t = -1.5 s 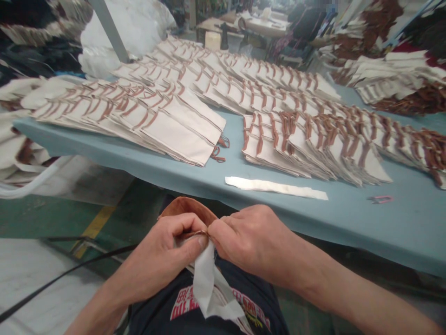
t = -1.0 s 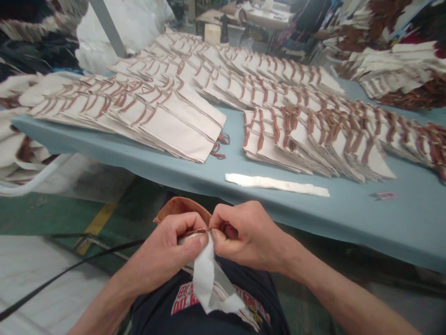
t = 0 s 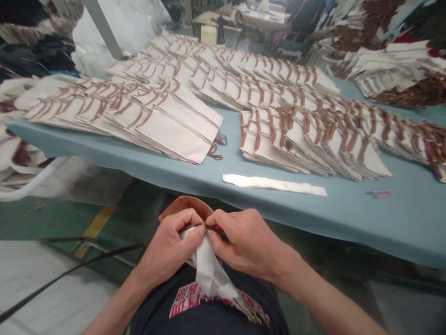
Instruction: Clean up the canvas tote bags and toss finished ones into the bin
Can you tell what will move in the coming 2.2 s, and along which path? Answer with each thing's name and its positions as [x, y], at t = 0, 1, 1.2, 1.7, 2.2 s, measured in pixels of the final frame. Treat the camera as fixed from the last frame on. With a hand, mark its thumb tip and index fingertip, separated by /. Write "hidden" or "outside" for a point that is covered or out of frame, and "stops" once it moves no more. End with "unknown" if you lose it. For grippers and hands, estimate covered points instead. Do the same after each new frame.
cream canvas tote bag with brown trim: [208, 261] [211, 271] [219, 270] [205, 267] [178, 273]
left hand: [204, 228]/[195, 241] [205, 253]/[191, 276] [204, 254]/[205, 269] [206, 255]/[184, 275] [177, 264]/[175, 271]
right hand: [213, 232]/[210, 235] [220, 253]/[221, 261] [224, 250]/[227, 258] [201, 254]/[227, 266] [200, 262]/[203, 274]

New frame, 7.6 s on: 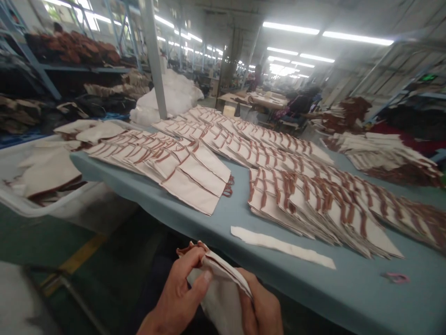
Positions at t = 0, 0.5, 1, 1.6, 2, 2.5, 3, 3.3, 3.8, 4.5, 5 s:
cream canvas tote bag with brown trim: [220, 293] [217, 319] [219, 329] [197, 311] [201, 294] [198, 298] [212, 292] [223, 301] [219, 302] [225, 292] [230, 289]
white fabric strip: [282, 246] [282, 246] [282, 246] [282, 246] [282, 246] [282, 246] [282, 246] [282, 246] [282, 246] [315, 241] [332, 242]
left hand: [208, 265]/[211, 271] [207, 288]/[208, 304] [212, 294]/[211, 312] [207, 282]/[195, 303] [203, 269]/[200, 295] [211, 294]/[202, 315] [213, 265]/[204, 287] [217, 260]/[206, 280] [219, 259]/[208, 278] [236, 241]/[236, 232] [239, 233]/[239, 233]
right hand: [241, 289]/[229, 278] [207, 294]/[214, 291] [214, 286]/[220, 298] [200, 292]/[202, 310] [202, 303]/[204, 318] [210, 310]/[207, 322] [221, 315]/[216, 311] [247, 249]/[248, 247] [236, 227]/[236, 231] [249, 223]/[247, 232] [246, 225]/[246, 233]

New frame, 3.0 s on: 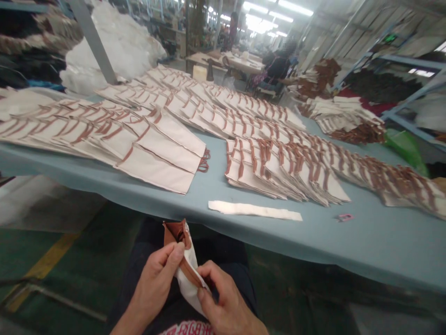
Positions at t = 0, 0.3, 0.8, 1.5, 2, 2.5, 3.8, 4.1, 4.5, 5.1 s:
cream canvas tote bag with brown trim: [188, 270] [200, 275] [196, 277] [205, 263] [210, 259] [197, 263] [206, 260] [204, 258] [205, 277] [164, 292]
white fabric strip: [255, 210] [255, 210] [255, 210] [263, 210] [267, 210] [250, 199] [347, 202] [333, 200] [243, 241] [173, 263]
left hand: [186, 246]/[179, 268] [191, 239]/[181, 260] [194, 237]/[184, 257] [213, 216]/[213, 206] [215, 207]/[216, 207] [209, 208]/[209, 207] [226, 223]/[231, 205] [225, 221]/[225, 202] [209, 227]/[217, 221] [192, 252]/[180, 268]
right hand: [199, 287]/[194, 285] [223, 221]/[224, 219] [213, 202]/[213, 206] [224, 196]/[224, 205] [222, 199]/[223, 206] [266, 180]/[261, 184] [397, 192]/[388, 194] [345, 190]/[344, 203] [236, 214]/[238, 231] [197, 194]/[207, 209]

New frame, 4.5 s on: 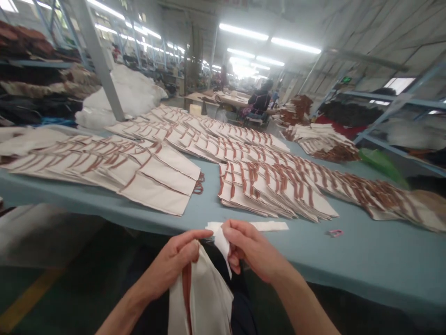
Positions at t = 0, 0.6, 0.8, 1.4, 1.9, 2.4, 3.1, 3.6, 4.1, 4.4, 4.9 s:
cream canvas tote bag with brown trim: [199, 293] [160, 304] [163, 303] [165, 309] [147, 323] [146, 291] [163, 297] [162, 295] [158, 297] [161, 294] [164, 294]
white fabric strip: [223, 245] [178, 267] [177, 263] [183, 273] [161, 295] [191, 294] [185, 287] [182, 280] [181, 286] [183, 285] [187, 287]
left hand: [202, 242]/[210, 239] [186, 264]/[176, 283] [183, 262]/[179, 280] [178, 256]/[175, 273] [138, 290]/[133, 317] [157, 268]/[155, 282] [167, 266]/[156, 300] [165, 266]/[162, 296] [162, 268]/[152, 300] [167, 280]/[170, 291] [164, 285]/[170, 299]
right hand: [221, 227]/[226, 244] [191, 212]/[200, 226] [185, 243]/[186, 253] [184, 242]/[179, 255] [159, 282]/[160, 305] [174, 280]/[184, 300] [175, 272]/[181, 286] [175, 268]/[179, 282] [174, 269]/[177, 283] [173, 269]/[177, 282] [178, 276]/[180, 286]

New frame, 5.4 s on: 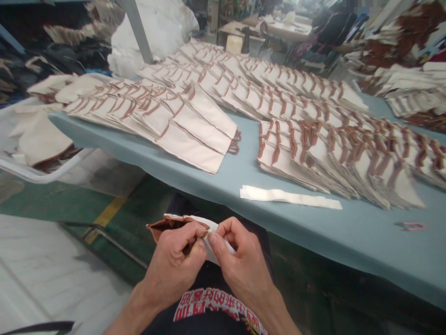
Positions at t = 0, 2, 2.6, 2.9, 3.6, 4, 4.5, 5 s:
cream canvas tote bag with brown trim: [203, 242] [208, 250] [204, 270] [203, 269] [211, 273] [214, 277] [209, 271] [209, 274]
white fabric strip: [224, 242] [217, 250] [203, 288] [202, 288] [208, 285] stops
left hand: [200, 238]/[206, 255] [203, 218]/[209, 220] [195, 241]/[201, 256] [195, 234]/[194, 251] [199, 250]/[212, 250] [197, 247]/[213, 238] [190, 236]/[195, 249] [200, 239]/[191, 251]

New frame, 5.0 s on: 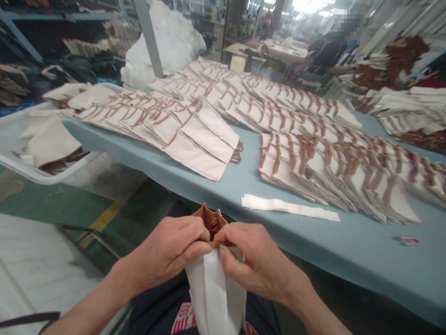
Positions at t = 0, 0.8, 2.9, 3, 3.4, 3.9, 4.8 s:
cream canvas tote bag with brown trim: [215, 277] [219, 286] [220, 284] [226, 277] [227, 279] [234, 287] [225, 287]
white fabric strip: [215, 290] [217, 313] [168, 303] [176, 291] hidden hidden hidden
left hand: [208, 242]/[197, 255] [238, 290]/[195, 272] unknown
right hand: [224, 250]/[219, 261] [229, 275]/[230, 287] [275, 239]/[273, 260] [286, 232]/[281, 258] [253, 235]/[255, 255] [247, 227]/[251, 246] [238, 252]/[237, 265]

